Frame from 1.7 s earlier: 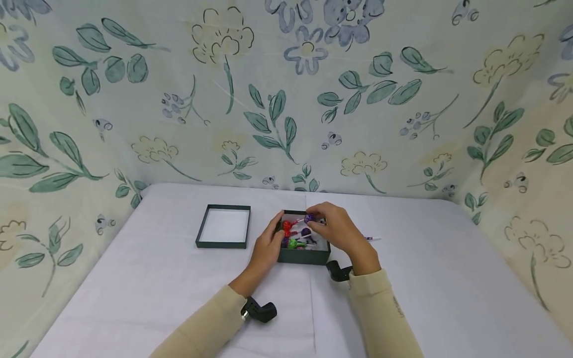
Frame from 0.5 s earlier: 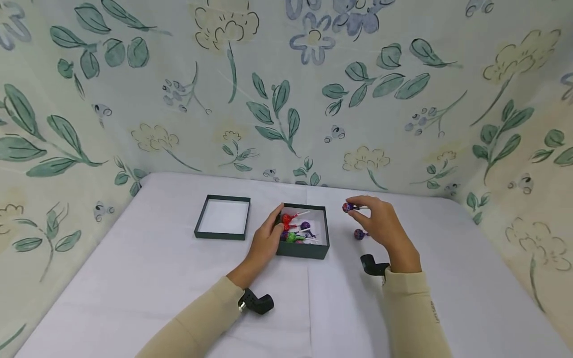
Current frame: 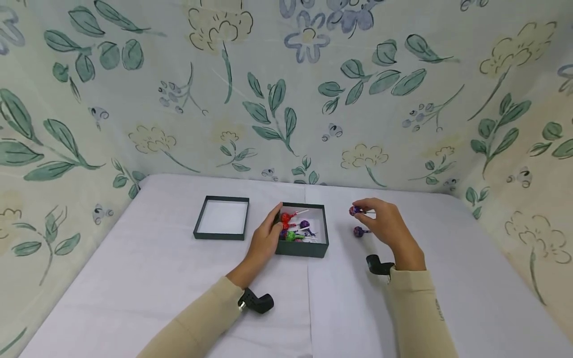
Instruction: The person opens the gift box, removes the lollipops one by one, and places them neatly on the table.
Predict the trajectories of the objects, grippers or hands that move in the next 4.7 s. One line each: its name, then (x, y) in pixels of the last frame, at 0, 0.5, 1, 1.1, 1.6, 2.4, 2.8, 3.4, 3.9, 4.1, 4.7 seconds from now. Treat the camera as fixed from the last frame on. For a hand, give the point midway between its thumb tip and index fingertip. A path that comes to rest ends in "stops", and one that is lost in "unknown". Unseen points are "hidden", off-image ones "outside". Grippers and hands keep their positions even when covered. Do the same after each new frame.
purple lollipop: (355, 210) (360, 213) (358, 215) (358, 215) (357, 217) (356, 223) stops
right hand: (359, 211) (367, 214) (364, 215) (364, 215) (363, 218) (363, 221) (362, 221) (362, 219) (360, 218) (358, 216) (346, 213)

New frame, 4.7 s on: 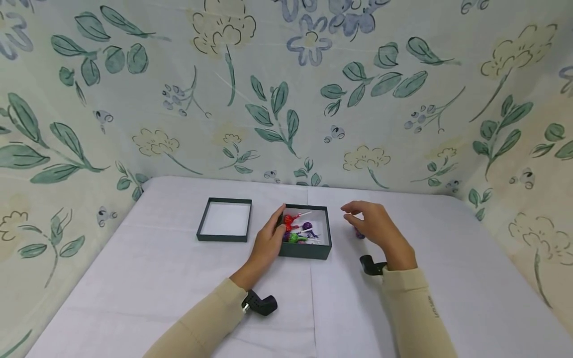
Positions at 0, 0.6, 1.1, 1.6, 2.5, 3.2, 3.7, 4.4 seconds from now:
right hand: (349, 215) (339, 216) (330, 217) (317, 218) (311, 223) (309, 225) stops

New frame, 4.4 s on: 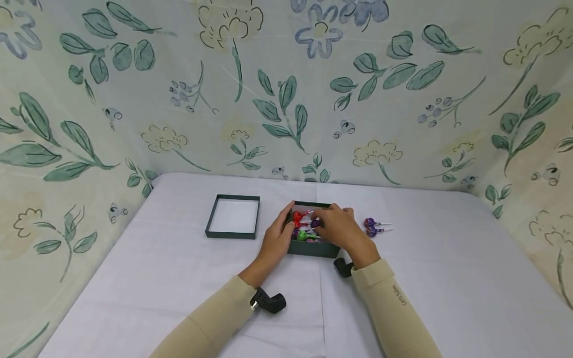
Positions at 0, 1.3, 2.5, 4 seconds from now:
purple lollipop: (316, 224) (317, 222) (318, 219) (322, 206)
right hand: (317, 226) (317, 229) (316, 224) (324, 207)

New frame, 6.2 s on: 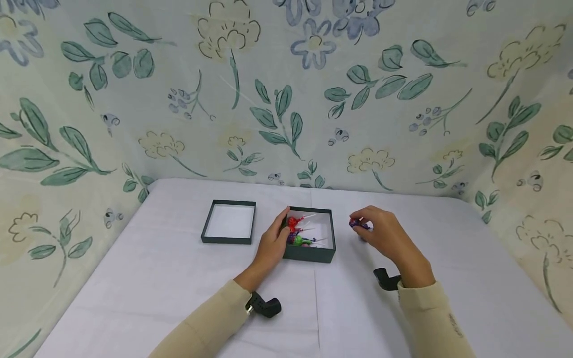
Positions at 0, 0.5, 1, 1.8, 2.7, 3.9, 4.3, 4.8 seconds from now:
purple lollipop: (355, 223) (361, 228) (364, 230) (367, 236) (370, 241) (368, 244) stops
right hand: (357, 225) (364, 230) (372, 233) (376, 236) (374, 244) stops

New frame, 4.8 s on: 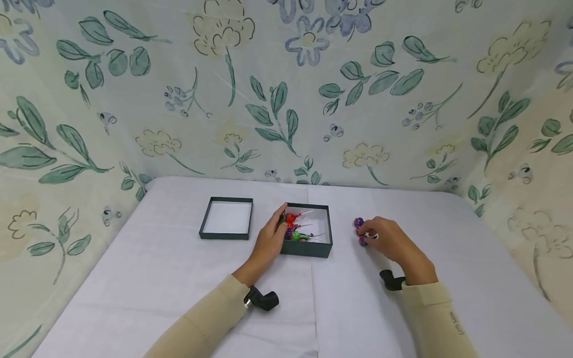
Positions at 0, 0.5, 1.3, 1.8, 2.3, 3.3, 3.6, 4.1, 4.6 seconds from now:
right hand: (368, 239) (365, 230) (338, 211) (315, 207) (302, 216) (292, 229) stops

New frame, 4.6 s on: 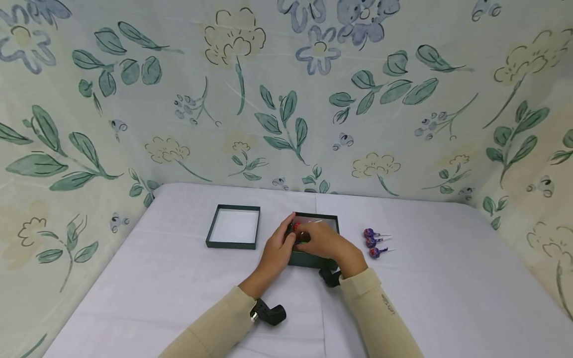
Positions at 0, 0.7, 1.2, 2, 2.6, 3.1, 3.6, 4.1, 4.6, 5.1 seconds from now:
purple lollipop: hidden (303, 237) (303, 237) (303, 233) (306, 227) (314, 221) (323, 219) (335, 229) (348, 234) (364, 244)
right hand: (299, 244) (297, 243) (297, 243) (304, 231) (309, 226) (318, 221) (327, 222) (339, 229) (352, 236) (370, 246)

